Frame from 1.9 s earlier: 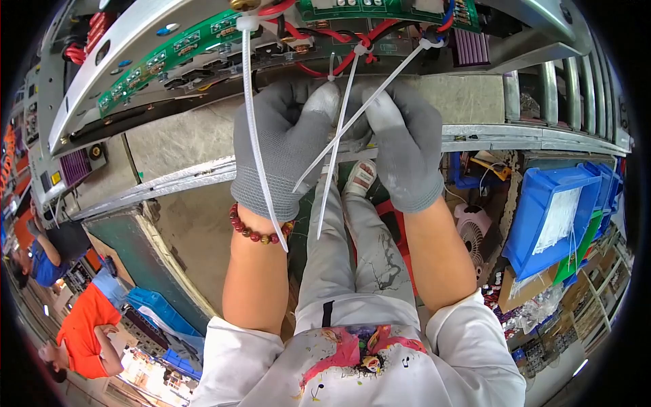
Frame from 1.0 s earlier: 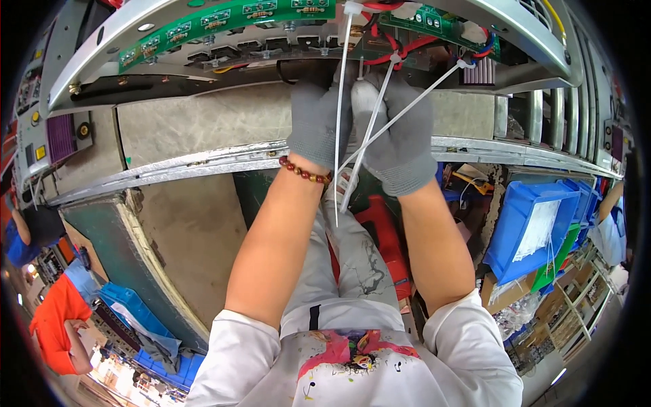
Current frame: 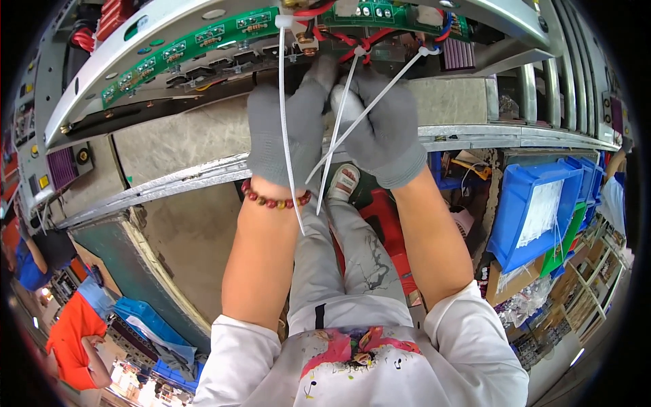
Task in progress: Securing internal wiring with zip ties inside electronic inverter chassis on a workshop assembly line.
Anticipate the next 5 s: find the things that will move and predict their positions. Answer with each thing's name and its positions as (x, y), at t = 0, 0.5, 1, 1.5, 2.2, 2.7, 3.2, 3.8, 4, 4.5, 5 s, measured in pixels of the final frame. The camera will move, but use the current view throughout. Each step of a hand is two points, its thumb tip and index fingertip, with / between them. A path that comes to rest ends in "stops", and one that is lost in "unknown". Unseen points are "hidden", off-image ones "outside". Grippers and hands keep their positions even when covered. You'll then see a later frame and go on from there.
open inverter chassis with green circuit board: (300, 41) (300, 41) (300, 41) (300, 41) (288, 29) (264, 16) (260, 13) (260, 16) (256, 65) (224, 71) (267, 70)
white zip tie: hidden hidden hidden (332, 97) (345, 75) (305, 84) (307, 93) (329, 105) hidden hidden hidden
left hand: (330, 82)/(332, 64) (333, 59)/(333, 60) (340, 66)/(352, 88) (272, 120)/(255, 104) (287, 69)/(264, 71) (262, 71)/(252, 68) (262, 67)/(247, 67) (122, 113)/(123, 113) (138, 109)/(127, 107) unknown
right hand: (333, 100)/(329, 81) (339, 111)/(331, 109) (349, 123)/(346, 121) (361, 135)/(376, 111) (340, 63)/(351, 62) (328, 69)/(334, 63) (321, 63)/(329, 69) outside (493, 29)/(464, 49) (314, 304)/(327, 281) unknown

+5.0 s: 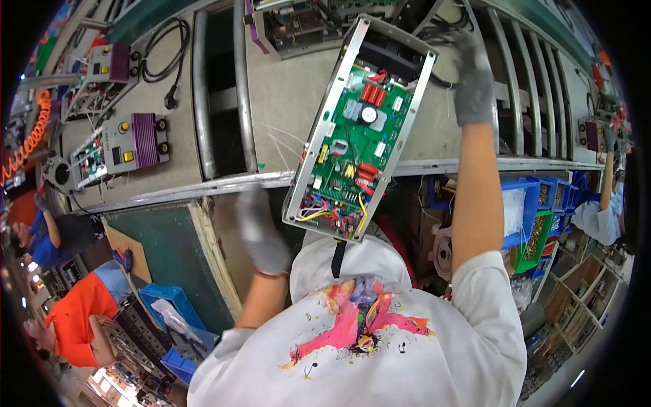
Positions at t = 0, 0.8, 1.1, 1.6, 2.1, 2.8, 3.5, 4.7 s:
open inverter chassis with green circuit board: (358, 130) (370, 99) (386, 95) (345, 90) (360, 87) (347, 99) stops
white zip tie: hidden hidden hidden hidden (532, 238) (396, 199) hidden hidden
left hand: (247, 205)/(253, 183) (272, 44)/(280, 63) (263, 90)/(263, 66) (292, 116)/(276, 110) (303, 134)/(280, 121) (366, 225)/(368, 212) (318, 190)/(296, 160) (234, 125)/(236, 102)
right hand: (482, 54)/(462, 36) (480, 123)/(476, 123) (484, 122)/(473, 117) (483, 233)/(493, 224) (536, 241)/(538, 241) (429, 203)/(418, 189) (414, 132)/(400, 121) (298, 133)/(274, 113)

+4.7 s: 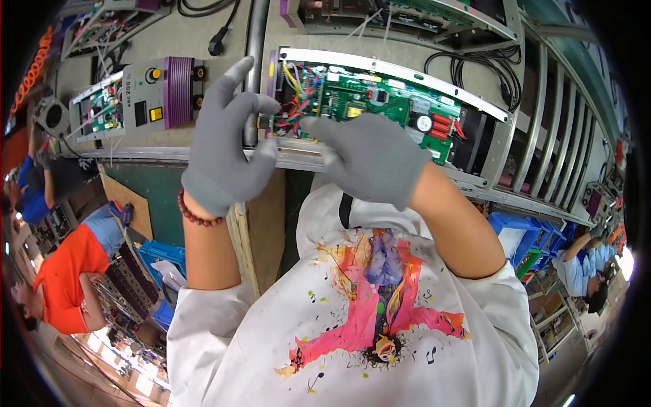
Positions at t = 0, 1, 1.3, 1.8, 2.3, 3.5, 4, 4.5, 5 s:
white zip tie: hidden (312, 122) (305, 124) (307, 121) (319, 116) (313, 108) (308, 100) stops
left hand: (269, 132)/(274, 106) (270, 122)/(286, 111) (281, 119)/(292, 113) (286, 113)/(293, 101) (268, 110)/(270, 101) (270, 84)/(289, 92) (280, 107)/(287, 96) (286, 108)/(292, 100) (292, 110)/(302, 94)
right hand: (335, 151)/(311, 119) (348, 147)/(345, 135) (328, 133)/(333, 130) (324, 133)/(329, 128) (361, 130)/(355, 116) (325, 112)/(332, 117) (311, 116)/(309, 106) (325, 114)/(320, 108) (318, 103)/(321, 103)

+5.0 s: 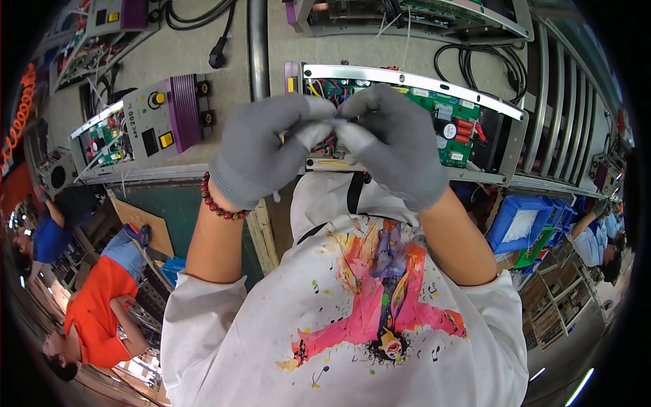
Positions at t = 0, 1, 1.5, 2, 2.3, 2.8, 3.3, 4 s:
white zip tie: (336, 122) (342, 108) (345, 100) stops
white zip tie: hidden hidden hidden hidden hidden (360, 116) (360, 130) hidden
left hand: (320, 130)/(329, 113) (304, 145)/(293, 110) (330, 170)/(333, 151) (330, 154)/(327, 152) (338, 156)/(341, 154) (355, 163)/(352, 154) (356, 163)/(353, 155) (358, 188)/(357, 187)
right hand: (348, 122)/(349, 120) (285, 191)/(288, 163) (508, 207)/(514, 210) (518, 245)/(519, 246) (574, 204)/(576, 193) (403, 89)/(388, 87) (380, 106)/(374, 101) (364, 148)/(358, 142)

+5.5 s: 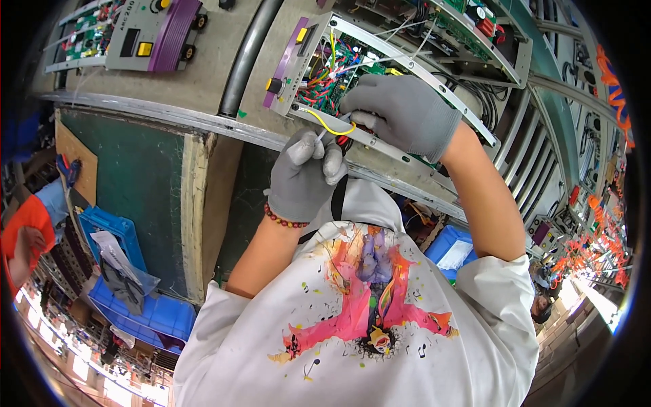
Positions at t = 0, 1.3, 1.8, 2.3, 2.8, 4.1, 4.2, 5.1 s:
white zip tie: (328, 129) (339, 126) (337, 128) (341, 121) (347, 112) hidden hidden (293, 143)
left hand: (309, 145)/(319, 156) (320, 137)/(321, 132) (338, 139)/(311, 114) (345, 135)/(327, 111) (338, 133)/(328, 114) (273, 113)/(269, 107) (258, 111)/(254, 106) (329, 132)/(321, 111)
right hand: (360, 119)/(350, 109) (352, 125)/(341, 110) (348, 117)/(355, 109) (352, 118)/(355, 113) (360, 123)/(363, 107) (437, 232)/(446, 231) (449, 246)/(456, 251) (432, 240)/(435, 237)

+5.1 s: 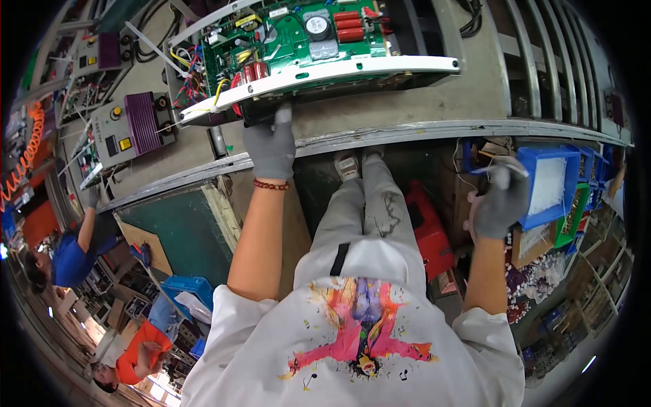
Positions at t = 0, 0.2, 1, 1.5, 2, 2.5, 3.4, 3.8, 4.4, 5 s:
white zip tie: (498, 167) (428, 153) (315, 118) (215, 165) (226, 152) (241, 135) (262, 116) (266, 110) (250, 111) (236, 126)
left hand: (288, 106)/(271, 94) (287, 111)/(270, 96) (267, 134)/(241, 106) (202, 178)/(206, 163) (203, 178)/(206, 167) (237, 132)/(237, 118) (286, 130)/(274, 116) (272, 124)/(261, 117) (247, 126)/(244, 121) (231, 137)/(228, 121)
right hand: (500, 167)/(502, 161) (401, 149)/(414, 138) (337, 125)/(335, 115) (316, 155)/(310, 139) (316, 182)/(308, 165) (315, 142)/(302, 105) (267, 96)/(247, 80) (282, 83)/(250, 74) (275, 115)/(260, 108) (248, 122)/(240, 115)

